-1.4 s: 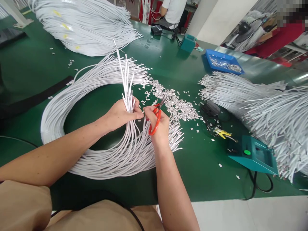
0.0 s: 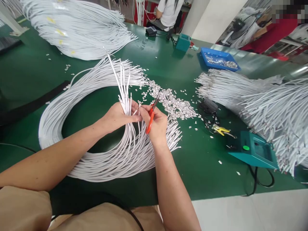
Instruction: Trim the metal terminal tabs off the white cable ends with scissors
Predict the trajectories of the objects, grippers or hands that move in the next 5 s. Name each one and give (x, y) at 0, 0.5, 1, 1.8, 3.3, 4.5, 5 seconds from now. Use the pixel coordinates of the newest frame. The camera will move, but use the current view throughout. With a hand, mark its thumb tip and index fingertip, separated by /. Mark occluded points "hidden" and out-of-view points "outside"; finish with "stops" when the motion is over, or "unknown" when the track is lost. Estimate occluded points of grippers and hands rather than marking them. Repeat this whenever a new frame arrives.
red-handled scissors: (152, 113) (161, 111) (151, 116) (145, 118) (159, 112) (153, 113) (145, 117)
left hand: (142, 119)/(138, 110) (142, 117)/(140, 116) (140, 110)/(140, 107) (139, 111)/(139, 112) (141, 114)/(135, 110) (141, 115)/(137, 109) (140, 112)/(137, 110)
right hand: (140, 109)/(139, 110) (147, 107)/(147, 107) (144, 113)/(144, 114) (146, 117)/(146, 124) (147, 106)/(145, 111) (143, 111)/(142, 112) (145, 117)/(145, 122)

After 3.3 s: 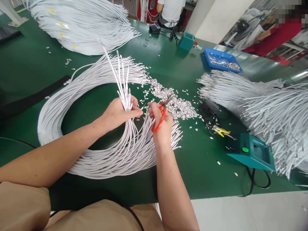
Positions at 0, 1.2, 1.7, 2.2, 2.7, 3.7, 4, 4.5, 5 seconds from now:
red-handled scissors: (161, 111) (155, 112) (147, 116) (147, 115) (158, 111) stops
left hand: (143, 113)/(137, 108) (143, 113)/(139, 107) (142, 111)/(139, 108) (140, 109)/(139, 110) (142, 109)/(141, 112) (142, 110)/(141, 114) (142, 110)/(141, 114) stops
right hand: (150, 104)/(147, 110) (146, 109)/(144, 110) (146, 116)/(146, 121) (147, 116)/(147, 120) (147, 109)/(145, 107) stops

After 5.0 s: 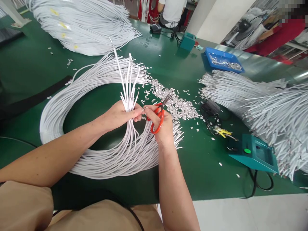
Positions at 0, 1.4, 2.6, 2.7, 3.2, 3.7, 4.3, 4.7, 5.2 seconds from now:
red-handled scissors: (159, 112) (157, 113) (149, 115) (153, 115) (179, 114) (159, 111) (146, 116) (146, 116) (156, 117)
left hand: (143, 111)/(141, 116) (142, 108)/(140, 106) (142, 109)/(145, 103) (142, 110)/(145, 102) (143, 109)/(145, 107) (145, 115)/(140, 111) (143, 110)/(141, 108) (142, 110)/(141, 108) (141, 109)/(141, 112)
right hand: (147, 109)/(145, 109) (149, 108)/(148, 113) (151, 115)/(151, 122) (148, 112)/(149, 119) (171, 104)/(170, 102) (147, 106)/(145, 107) (146, 116)/(147, 121) (148, 116)/(148, 121) (148, 113)/(147, 114)

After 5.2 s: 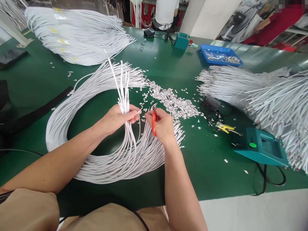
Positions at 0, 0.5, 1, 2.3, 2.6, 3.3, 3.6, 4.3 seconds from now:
red-handled scissors: (154, 118) (157, 113) (162, 112) (154, 113) (158, 112) (150, 117) (146, 118) (147, 118)
bunch of white cables: (125, 109) (127, 111) (125, 109) (119, 104) (124, 107) stops
left hand: (139, 112)/(139, 115) (142, 116)/(141, 117) (141, 115)/(135, 110) (137, 107)/(126, 109) (138, 110)/(128, 109) (140, 112)/(130, 109) (140, 112)/(129, 110) (138, 112)/(129, 112)
right hand: (146, 115)/(146, 116) (145, 112)/(144, 114) (151, 105)/(148, 112) (143, 110)/(143, 117) (147, 106)/(147, 115) (144, 115)/(145, 117) (146, 118)/(148, 124) (149, 119)/(149, 125)

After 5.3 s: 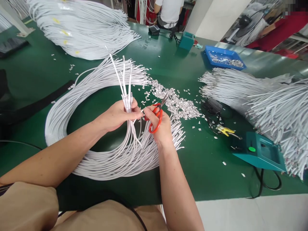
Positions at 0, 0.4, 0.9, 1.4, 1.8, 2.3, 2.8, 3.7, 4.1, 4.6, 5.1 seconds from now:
red-handled scissors: (157, 112) (161, 112) (151, 115) (156, 114) (149, 116) (149, 116) (155, 112) (164, 109) (154, 103) (152, 113) (149, 115)
left hand: (142, 115)/(131, 109) (143, 112)/(137, 106) (143, 113)/(145, 101) (144, 116)/(145, 103) (144, 115)/(144, 103) (143, 114)/(144, 103) (145, 114)/(146, 103) (145, 114)/(141, 106) (144, 112)/(143, 107) (143, 109)/(142, 104) (144, 110)/(143, 106)
right hand: (145, 109)/(146, 112) (151, 107)/(149, 115) (147, 113)/(146, 116) (146, 112)/(143, 111) (150, 116)/(150, 119) (154, 115)/(152, 120) (147, 107)/(145, 109) (156, 101)/(150, 104) (138, 102)/(138, 102) (147, 110)/(149, 115) (147, 113)/(150, 119)

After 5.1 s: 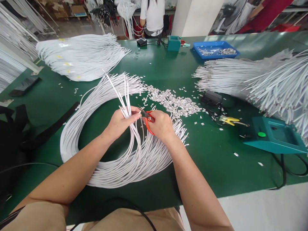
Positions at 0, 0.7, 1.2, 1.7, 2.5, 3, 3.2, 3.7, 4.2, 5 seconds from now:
red-handled scissors: (148, 119) (159, 113) (156, 114) (157, 113) (152, 115) (158, 113) (154, 115) (146, 121) (148, 121) (155, 113)
left hand: (141, 115)/(140, 112) (142, 115)/(143, 117) (143, 119)/(141, 116) (143, 120)/(138, 116) (139, 115)/(137, 113) (141, 118)/(131, 118) (142, 119)/(135, 118) (140, 117)/(133, 114) stops
right hand: (146, 118)/(150, 123) (147, 112)/(144, 110) (144, 112)/(144, 114) (150, 109)/(148, 109) (141, 113)/(142, 116) (147, 107)/(147, 114) (141, 111)/(143, 120) (143, 120)/(148, 125) (147, 120)/(150, 126) (145, 113)/(142, 112)

